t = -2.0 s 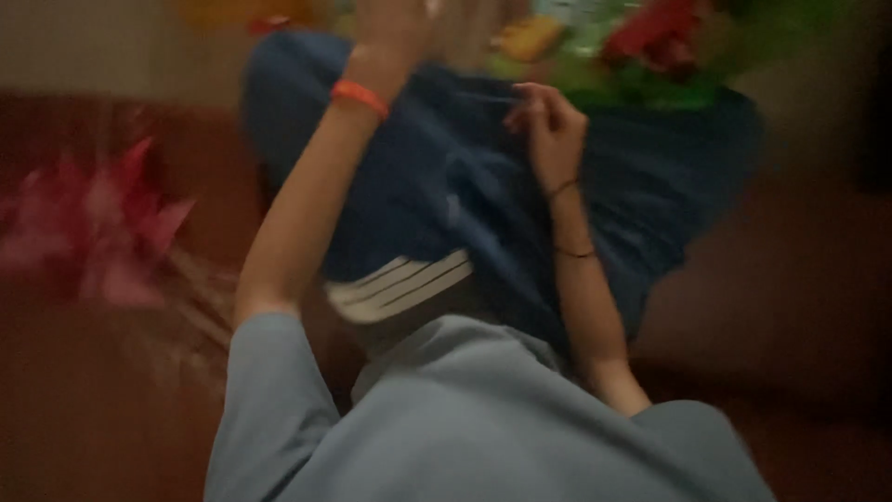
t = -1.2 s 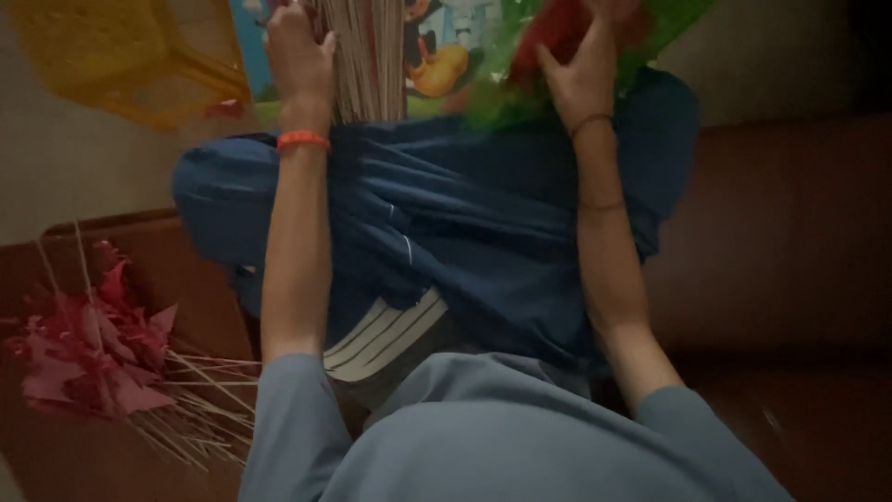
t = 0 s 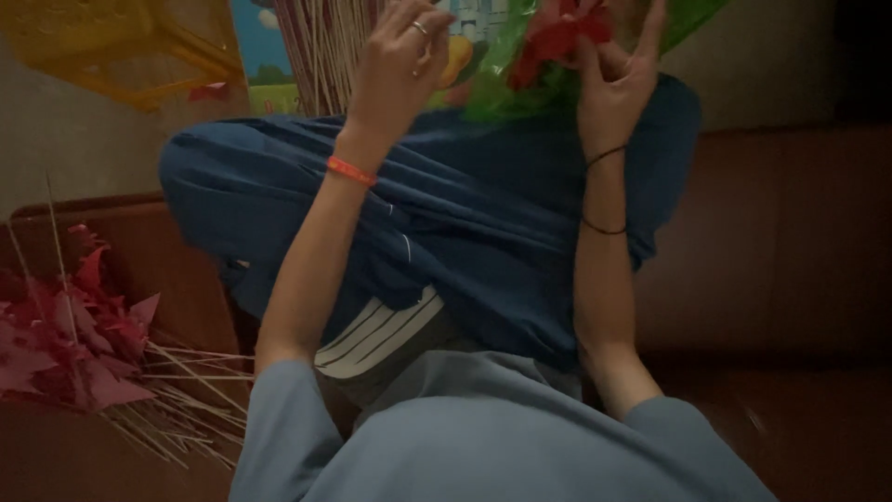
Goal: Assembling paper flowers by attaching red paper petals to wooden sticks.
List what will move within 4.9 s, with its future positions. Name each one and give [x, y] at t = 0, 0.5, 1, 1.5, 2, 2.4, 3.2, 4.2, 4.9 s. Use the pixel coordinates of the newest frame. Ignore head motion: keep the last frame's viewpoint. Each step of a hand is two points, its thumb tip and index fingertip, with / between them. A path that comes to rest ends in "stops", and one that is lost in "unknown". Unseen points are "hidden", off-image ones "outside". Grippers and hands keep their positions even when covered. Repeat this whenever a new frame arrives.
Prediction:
red paper petal strip: [569, 33] [542, 66] [533, 66] [524, 68] [541, 66] [558, 54] [497, 63] [517, 105] [516, 106]
left hand: [443, 30]/[447, 15] [514, 75]/[508, 28] [506, 82]/[509, 34] [496, 80]/[499, 27] [473, 73]/[473, 34] [391, 45]/outside [490, 63]/[474, 5] [332, 3]/outside outside
right hand: [584, 41]/[661, 4] [526, 71]/[605, 15] [514, 84]/[577, 16] [537, 75]/[594, 19] [629, 25]/outside [630, 15]/[662, 4] [504, 77]/[527, 50] [531, 91]/[555, 30] [532, 89]/[556, 31]

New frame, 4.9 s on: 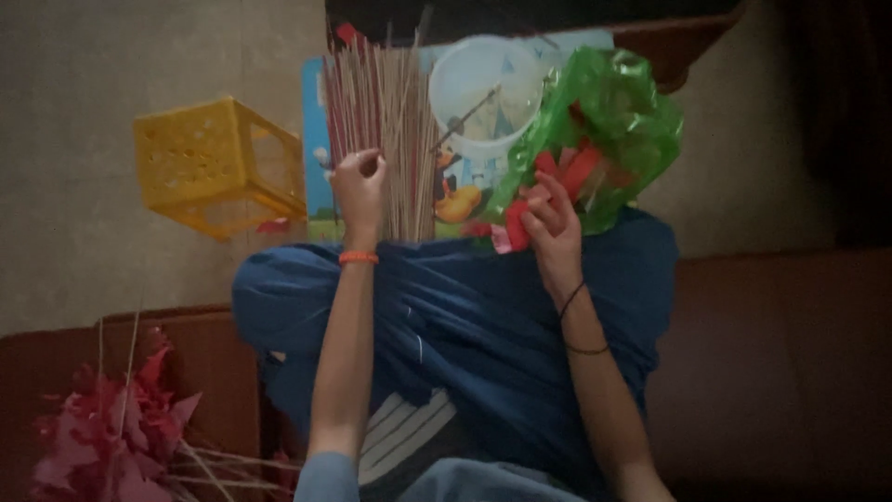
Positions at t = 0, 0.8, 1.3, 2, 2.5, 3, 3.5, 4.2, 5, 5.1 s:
red paper petal strip: [513, 227] [511, 226] [511, 240] [506, 237] [504, 237] [496, 224] [507, 235] [521, 190] [532, 145] [540, 114]
thin wooden stick: hidden hidden hidden hidden hidden hidden [413, 108] [438, 150] [437, 201] [423, 184]
left hand: [381, 157]/[377, 151] [360, 113]/[359, 100] [392, 127]/[393, 128] [410, 123]/[414, 125] [427, 102]/[427, 98] [445, 105]/[435, 104] [435, 101]/[430, 99] [420, 175]/[426, 163] [437, 242]/[443, 222] [417, 239]/[421, 218]
right hand: [524, 214]/[539, 173] [521, 211]/[539, 170] [522, 220]/[539, 173] [516, 217]/[534, 171] [514, 220]/[528, 175] [514, 223]/[527, 180] [514, 223]/[522, 183] [548, 174]/[545, 166] [570, 133]/[571, 126] [571, 136]/[573, 136]

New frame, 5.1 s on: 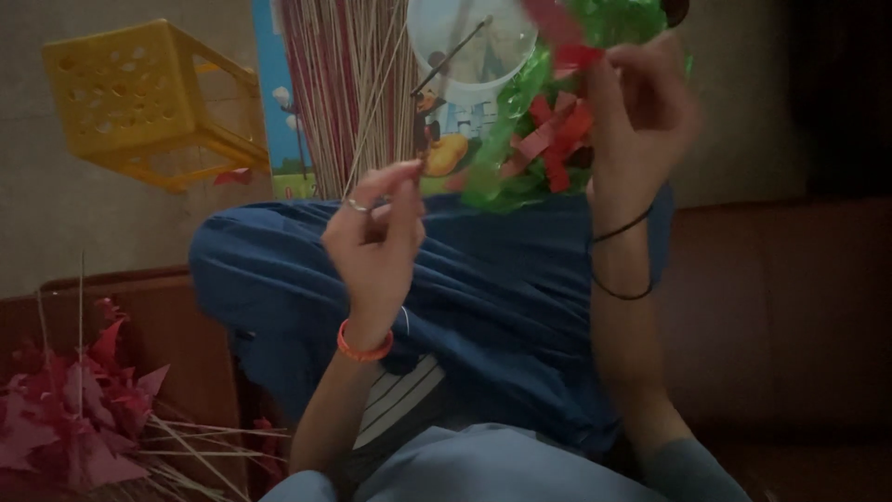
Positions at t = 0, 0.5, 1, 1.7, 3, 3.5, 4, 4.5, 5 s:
red paper petal strip: [564, 42] [493, 80] [460, 129] [441, 134] [401, 139] [414, 144] [416, 141] [410, 150] [415, 139]
thin wooden stick: [429, 125] [506, 127] [511, 158] [489, 178] [498, 197] [494, 208] [494, 208] [490, 217] [489, 219]
left hand: [422, 190]/[427, 166] [478, 192]/[473, 166] [434, 181]/[435, 150] [467, 178]/[470, 155] [424, 173]/[405, 127] [434, 168]/[437, 151] [445, 181]/[446, 168] [444, 190]/[444, 169] [450, 191]/[440, 161]
right hand: [599, 70]/[600, 70] [507, 154]/[515, 114] [513, 175]/[512, 145] [497, 197]/[495, 157] [519, 212]/[497, 187] [511, 224]/[492, 189] [487, 208]/[463, 166] [492, 213]/[464, 170] [494, 215]/[466, 167]

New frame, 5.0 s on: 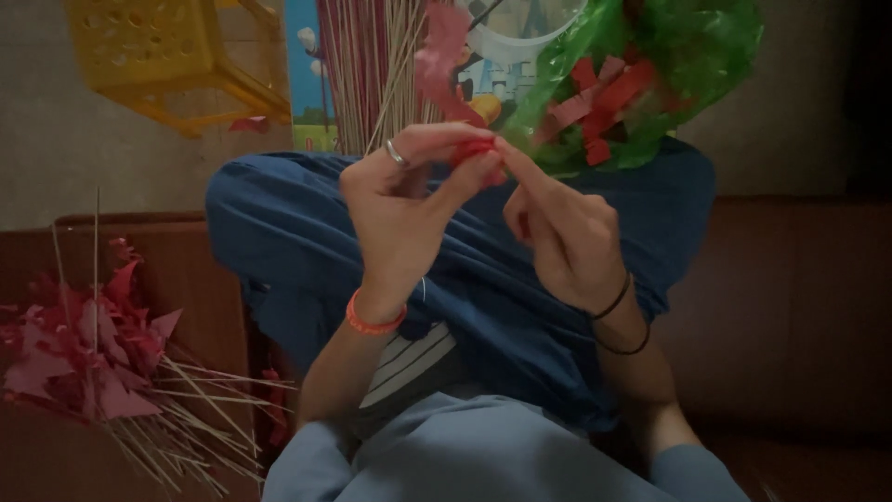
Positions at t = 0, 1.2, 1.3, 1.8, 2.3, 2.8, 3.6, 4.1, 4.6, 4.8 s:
red paper petal strip: [454, 100] [481, 130] [473, 134] [478, 112] [452, 112] [425, 124] [445, 132] [450, 134] [430, 107] [423, 103]
thin wooden stick: [527, 195] [522, 204] [522, 205] [528, 184] [520, 188] [507, 196] [512, 200] [504, 195] stops
left hand: [488, 162]/[480, 127] [501, 186]/[485, 166] [502, 187]/[486, 165] [483, 174]/[446, 128] [504, 168]/[487, 147] [485, 169]/[476, 151] [491, 181]/[481, 155] [484, 179]/[477, 162] [476, 169]/[468, 153] [472, 170]/[465, 148]
right hand: [530, 191]/[508, 135] [523, 205]/[508, 158] [523, 204]/[510, 156] [524, 187]/[520, 142] [520, 177]/[522, 146] [495, 190]/[519, 160] [512, 192]/[514, 180] [504, 194]/[501, 182] [495, 201]/[502, 160] [499, 201]/[497, 158]

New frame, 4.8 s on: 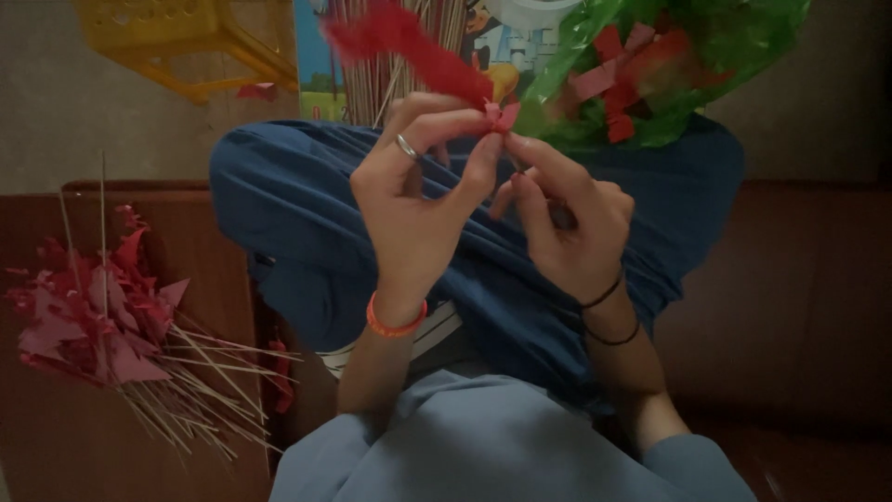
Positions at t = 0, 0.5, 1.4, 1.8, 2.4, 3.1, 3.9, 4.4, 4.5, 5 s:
red paper petal strip: [439, 67] [455, 130] [475, 153] [490, 155] [495, 138] [504, 146] [448, 118] [454, 109] [462, 116] [476, 102]
thin wooden stick: [524, 173] [533, 183] [530, 183] [534, 193] [536, 196] [541, 186] [512, 169] [513, 175] [518, 180] [530, 177]
left hand: [490, 143]/[483, 118] [466, 134]/[476, 104] [495, 168]/[500, 133] [508, 171]/[501, 140] [513, 169]/[507, 142] [512, 178]/[506, 146] [480, 142]/[476, 131] [482, 137]/[479, 122] [482, 137]/[481, 120] [488, 121]/[493, 103]
right hand: [517, 178]/[518, 131] [537, 183]/[523, 141] [539, 186]/[522, 143] [547, 192]/[526, 147] [535, 195]/[528, 139] [548, 185]/[526, 134] [512, 187]/[516, 162] [520, 191]/[504, 176] [524, 191]/[504, 180] [527, 194]/[523, 167]

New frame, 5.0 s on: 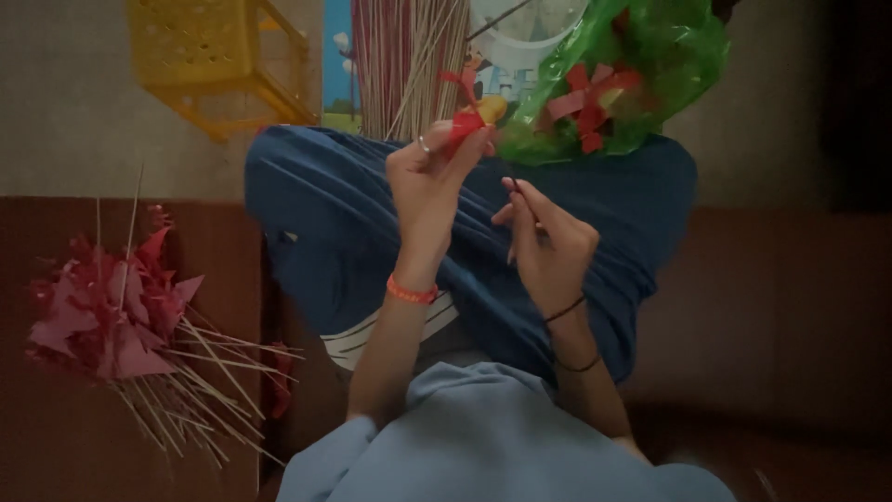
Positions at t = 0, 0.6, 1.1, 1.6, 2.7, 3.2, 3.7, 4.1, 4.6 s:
red paper petal strip: [467, 120] [450, 115] [459, 99] [451, 103] [455, 105] [453, 109] [464, 114] [466, 110] [455, 108]
thin wooden stick: [514, 183] [483, 175] [485, 162] stops
left hand: [477, 136]/[481, 121] [463, 109]/[470, 108] [464, 111]/[469, 105] [461, 113]/[465, 109] [460, 122]/[469, 116] [459, 121]/[467, 114] [465, 129]/[475, 120] [467, 128]/[474, 124] [465, 125]/[469, 119]
right hand: [512, 197]/[508, 174] [484, 188]/[490, 162] [488, 180]/[477, 169] [490, 181]/[487, 170] [485, 182]/[473, 175] [487, 177]/[486, 164] [489, 179]/[479, 168] [492, 178]/[473, 177] [486, 181]/[486, 163]

